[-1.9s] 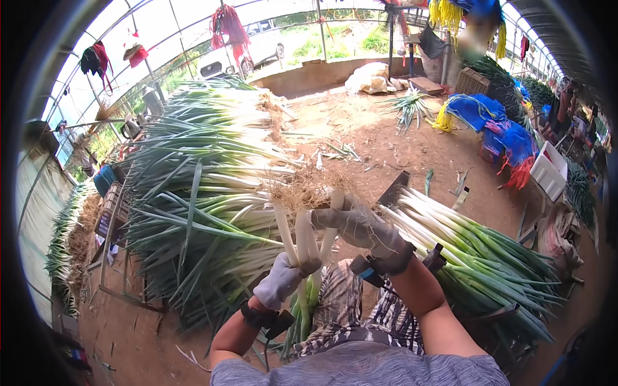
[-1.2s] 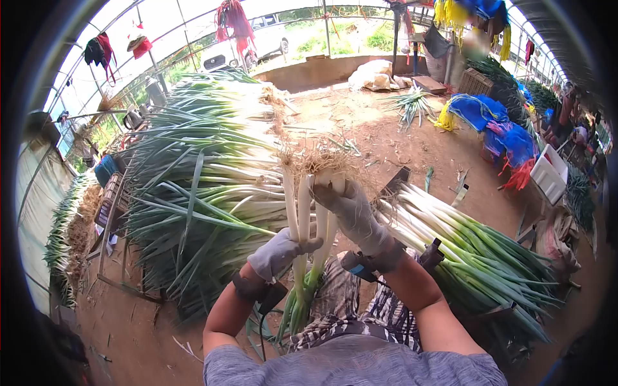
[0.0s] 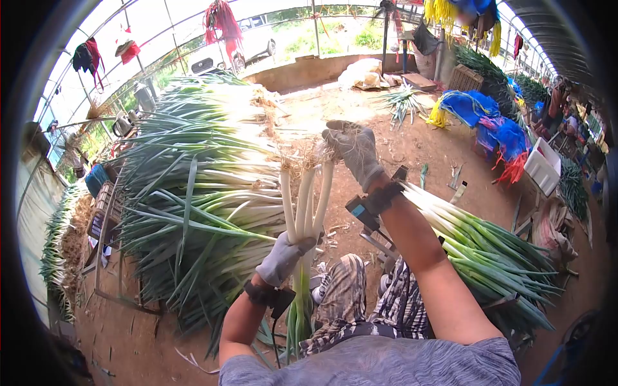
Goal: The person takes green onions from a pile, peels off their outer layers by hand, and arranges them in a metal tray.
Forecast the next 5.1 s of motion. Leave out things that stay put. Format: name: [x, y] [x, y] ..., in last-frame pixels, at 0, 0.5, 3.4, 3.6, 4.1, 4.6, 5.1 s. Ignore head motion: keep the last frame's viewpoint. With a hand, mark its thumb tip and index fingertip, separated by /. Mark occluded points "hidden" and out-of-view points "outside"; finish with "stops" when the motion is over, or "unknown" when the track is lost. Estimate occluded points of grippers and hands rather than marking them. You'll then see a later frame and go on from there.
bunch of green onions: [302, 249] [302, 246] [281, 216] [283, 216] [369, 99] [471, 234] [448, 238]
left hand: [314, 241]/[319, 236] [314, 240]/[317, 236] [315, 218]/[314, 204] [284, 207]/[285, 191] [288, 173]/[292, 152] [431, 207]/[429, 193] [406, 222]/[397, 209]
right hand: [330, 129]/[332, 123] [309, 173]/[301, 150] [282, 266]/[296, 225] [272, 245]/[300, 200] [389, 114]/[413, 83] [472, 241]/[478, 221] [447, 251]/[452, 234]

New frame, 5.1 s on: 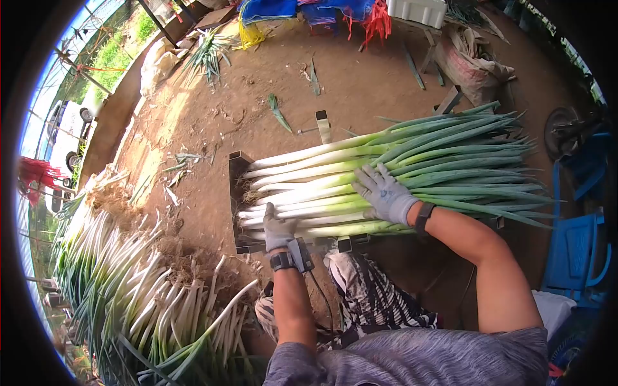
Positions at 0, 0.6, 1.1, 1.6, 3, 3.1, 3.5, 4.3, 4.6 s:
single green onion: hidden hidden hidden [360, 175] [372, 133] [376, 132] [373, 143] [356, 143] [350, 142]
left hand: [292, 215]/[271, 205] [293, 224]/[278, 205] [294, 223]/[276, 205] [298, 216]/[279, 197] [288, 176]/[268, 162] [287, 176]/[268, 162] [287, 178]/[267, 164] [290, 175]/[267, 161] [269, 186]/[257, 172]
right hand: [367, 214]/[358, 185] [371, 177]/[373, 165] [361, 178]/[364, 170] [345, 185]/[352, 177] [364, 134]/[371, 125] [372, 133]/[381, 127] [379, 144]/[377, 128] [362, 145]/[356, 131] [357, 150]/[349, 134]

